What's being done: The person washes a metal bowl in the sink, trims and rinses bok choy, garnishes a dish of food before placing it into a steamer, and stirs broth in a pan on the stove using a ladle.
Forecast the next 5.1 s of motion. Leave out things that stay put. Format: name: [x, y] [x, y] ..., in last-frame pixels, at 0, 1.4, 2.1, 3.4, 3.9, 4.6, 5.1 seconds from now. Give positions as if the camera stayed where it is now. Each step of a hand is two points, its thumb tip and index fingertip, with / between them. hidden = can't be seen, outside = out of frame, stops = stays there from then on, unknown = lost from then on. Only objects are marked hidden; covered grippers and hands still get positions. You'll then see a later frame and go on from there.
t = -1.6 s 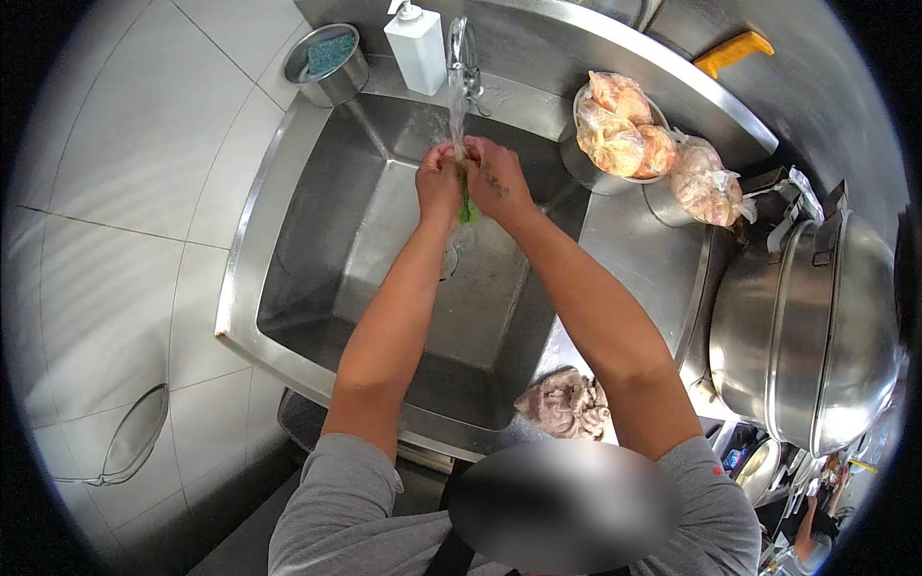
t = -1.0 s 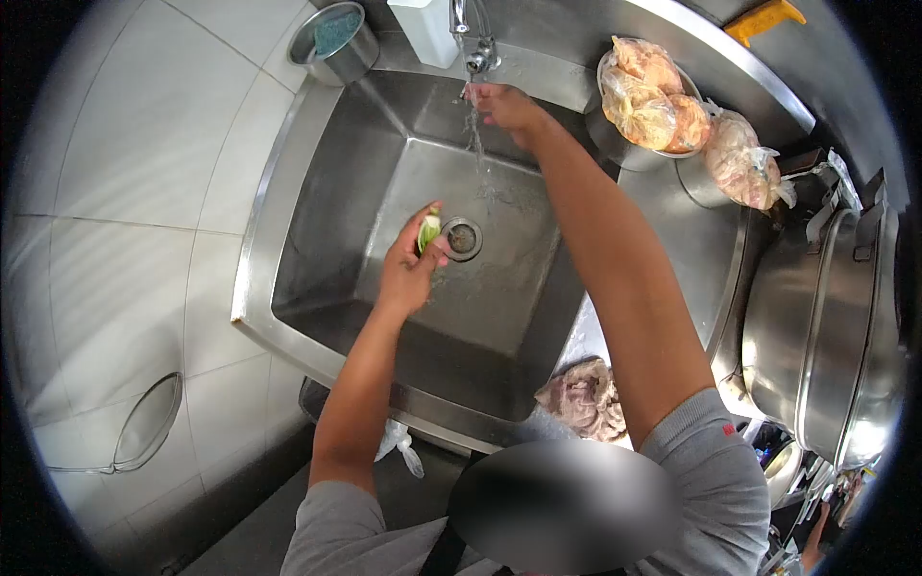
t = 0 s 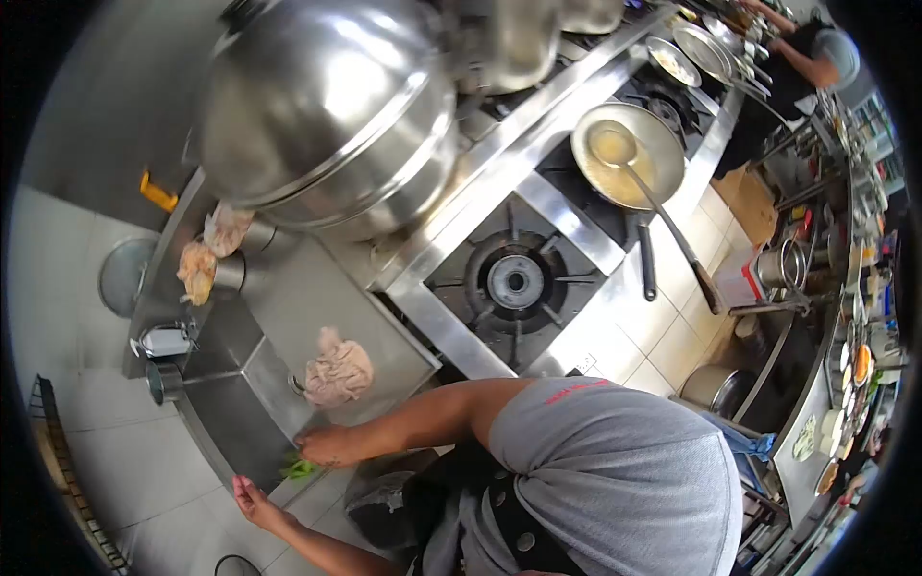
green bok choy: [298, 468] [776, 349] [808, 96] hidden hidden hidden hidden
left hand: [244, 480]/[236, 476] [807, 334]/[808, 315] [802, 101]/[799, 92] unknown
right hand: [317, 460]/[312, 457] [780, 366]/[778, 359] [833, 243]/[827, 242] unknown

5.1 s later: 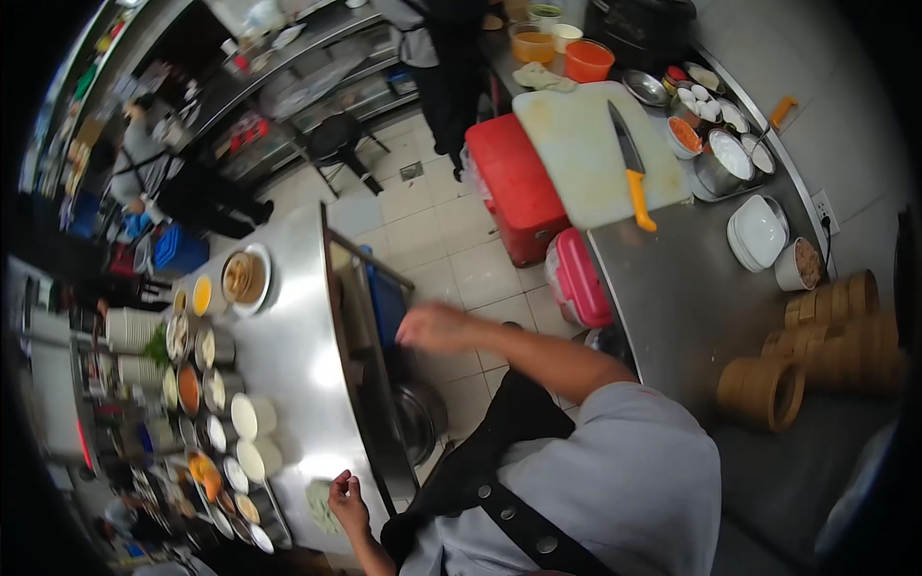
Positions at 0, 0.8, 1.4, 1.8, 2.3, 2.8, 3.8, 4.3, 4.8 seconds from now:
shallow metal bowl: [645, 88] [652, 88] [343, 200] [266, 319] [281, 324] stops
left hand: [352, 480]/[349, 476] [319, 326]/[311, 328] [248, 325]/[245, 322] [217, 296]/[218, 290] [217, 291]/[220, 290] [217, 290]/[220, 291] [217, 290]/[220, 297] [215, 292]/[219, 297] [225, 306]/[229, 306]
right hand: [414, 337]/[411, 338] [658, 79]/[657, 74] [377, 195]/[371, 199] [269, 293]/[261, 291] [230, 251]/[237, 252] [228, 255]/[236, 257] [234, 254]/[241, 257] [234, 258]/[242, 262] [237, 260]/[249, 260]

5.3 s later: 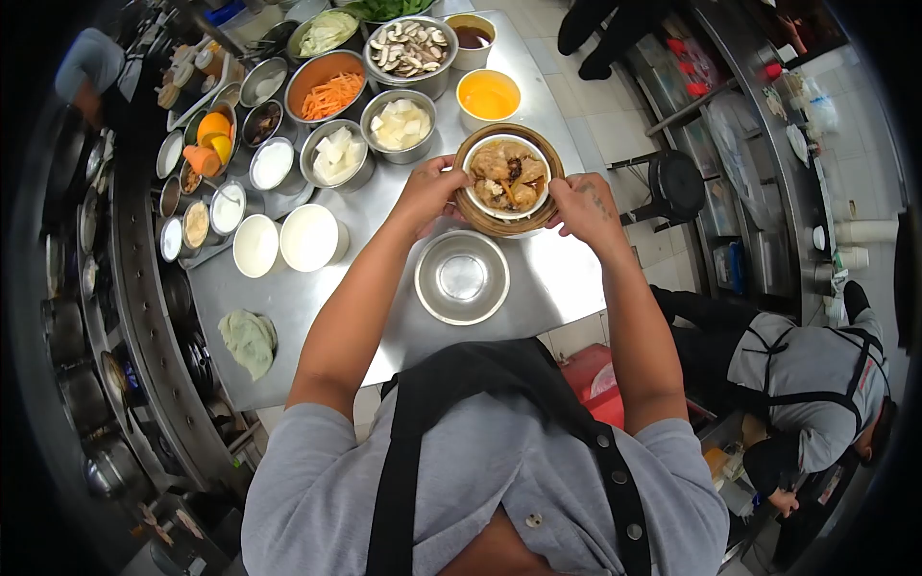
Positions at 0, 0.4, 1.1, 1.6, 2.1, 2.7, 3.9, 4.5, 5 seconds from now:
bamboo steamer basket: [509, 179] [420, 210] [371, 286] [338, 328] [337, 329] [308, 339] [308, 339] [304, 339] [301, 342]
small white dish: [509, 176] [419, 209] [370, 287] [334, 328] [333, 331] [299, 342] stops
cooked meat pieces: [509, 176] [418, 209] [370, 287] [334, 328] [334, 331] [299, 342] stops
metal tongs: hidden hidden hidden hidden hidden hidden outside [320, 321] [304, 351]
left hand: [470, 178]/[468, 164] [380, 220]/[381, 201] [342, 314]/[335, 289] [315, 352]/[313, 339] [314, 354]/[312, 342] [279, 355]/[270, 340] [251, 389]/[247, 377] [276, 371]/[273, 359] [266, 360]/[265, 346]
right hand: [554, 183]/[552, 207] [513, 227]/[517, 235] [455, 247]/[455, 243] [412, 269]/[413, 262] [367, 240]/[368, 232] outside outside [337, 324]/[377, 310] [314, 356]/[352, 350]

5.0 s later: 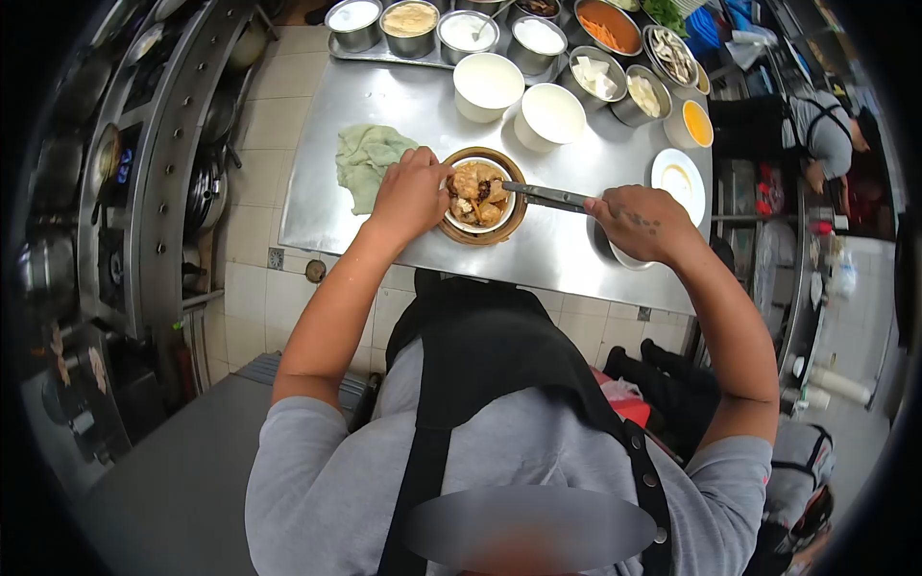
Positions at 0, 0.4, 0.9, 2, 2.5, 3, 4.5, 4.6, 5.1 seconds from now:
small white dish: [478, 194] [478, 194] [478, 197] [482, 198] [481, 196] [516, 192] [659, 228] stops
cooked meat pieces: [477, 194] [477, 194] [478, 199] [485, 201] [483, 199] [515, 194] [623, 234] stops
metal tongs: [555, 197] [551, 209] [535, 209] [536, 214] [534, 220] [568, 230] [695, 267] stops
left hand: [440, 188]/[448, 173] [455, 160]/[472, 156] [478, 161]/[492, 161] [481, 158]/[491, 160] [448, 150]/[456, 147] [405, 186]/[409, 178] [405, 191]/[409, 178] [403, 192]/[406, 180] [415, 213]/[415, 196]
right hand: [592, 205]/[617, 223] [591, 218]/[608, 232] [574, 216]/[585, 222] [562, 223]/[575, 250] [563, 238]/[569, 259] [597, 255]/[596, 268] [701, 297]/[712, 294] stops

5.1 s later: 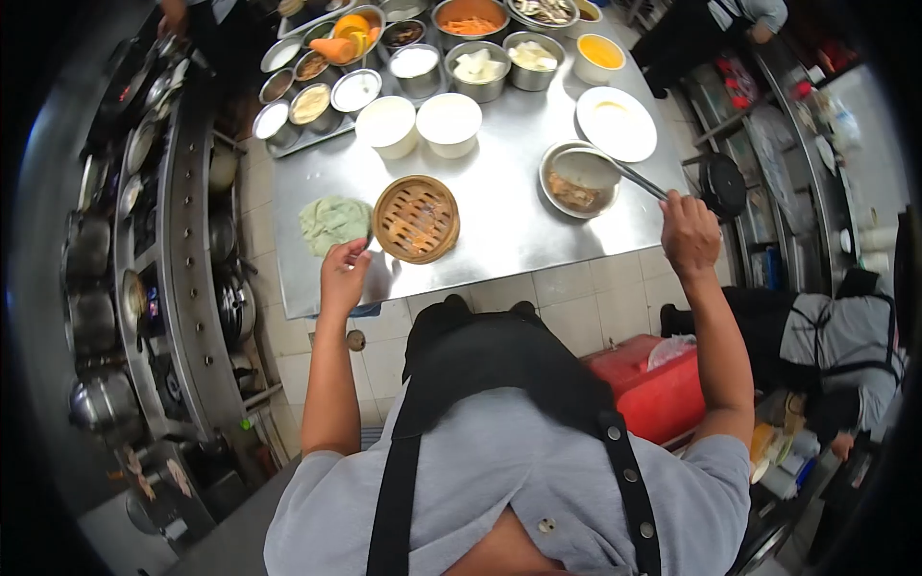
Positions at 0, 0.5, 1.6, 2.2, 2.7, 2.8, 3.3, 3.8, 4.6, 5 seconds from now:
shallow metal bowl: [578, 181] [578, 181] [578, 181] [578, 181] [578, 181] [578, 181] [578, 181] [578, 181] [565, 187] [541, 189]
bamboo steamer basket: [416, 219] [415, 219] [421, 226] [577, 470] [537, 563] [528, 568] hidden hidden hidden hidden
small white dish: [585, 168] [551, 164] [419, 226] [577, 475] [539, 569] [531, 573] hidden hidden hidden hidden
cooked meat pieces: [573, 192] [573, 192] [573, 192] [573, 192] [573, 192] [573, 192] [573, 192] [573, 192] [562, 189] [529, 182]
metal tongs: [640, 180] [601, 186] [474, 217] [596, 492] outside [548, 555] [482, 51] outside [567, 206] [540, 210]
left hand: [366, 255]/[362, 242] [376, 241]/[370, 225] [388, 211]/[396, 198] [539, 320]/[548, 304] [450, 247]/[457, 229] [413, 241]/[420, 220] [341, 224]/[332, 202] [338, 217]/[336, 205] [534, 188]/[530, 179] [507, 193]/[503, 184]
right hand: [665, 204]/[673, 198] [630, 210]/[631, 215] [446, 252]/[464, 249] [560, 493]/[557, 494] [518, 570]/[511, 573] [534, 544]/[536, 550] [486, 106]/[494, 91] [594, 13]/[595, 19] [580, 234]/[590, 251] [553, 233]/[564, 249]

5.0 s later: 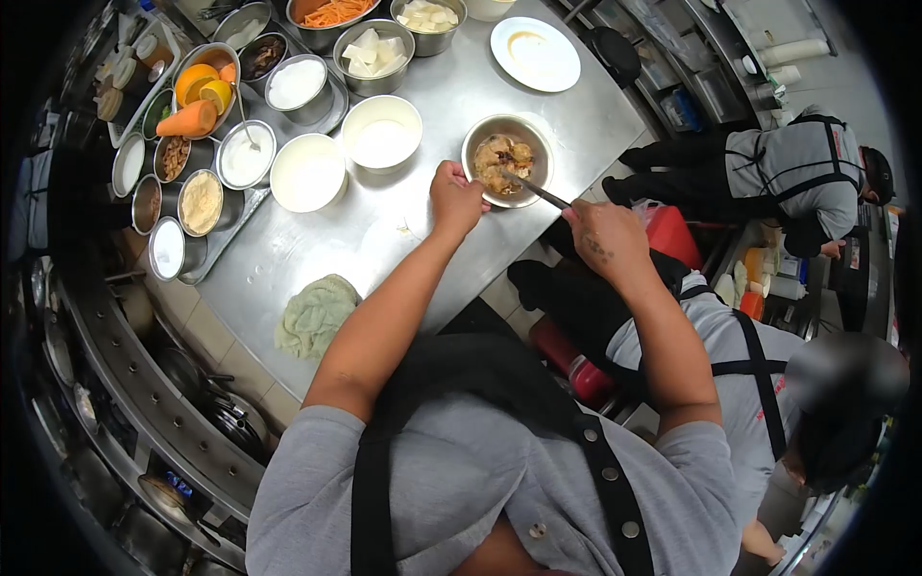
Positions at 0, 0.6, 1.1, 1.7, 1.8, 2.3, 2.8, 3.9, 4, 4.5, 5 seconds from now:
metal tongs: [543, 193] [539, 198] [534, 191] [544, 223] [549, 218] [531, 137] hidden hidden hidden hidden hidden
left hand: [478, 182]/[469, 173] [474, 189]/[465, 182] [471, 187]/[465, 182] [467, 192]/[463, 187] [468, 192]/[464, 188] [329, 299]/[319, 289] [320, 292]/[312, 289] stops
right hand: [572, 214]/[584, 222] [570, 221]/[585, 227] [567, 220]/[584, 222] [554, 263]/[571, 245] [554, 263]/[573, 244] [541, 195]/[553, 167] outside [263, 61]/[258, 58] [259, 57]/[253, 56] [254, 47]/[247, 49] [256, 58]/[256, 61]

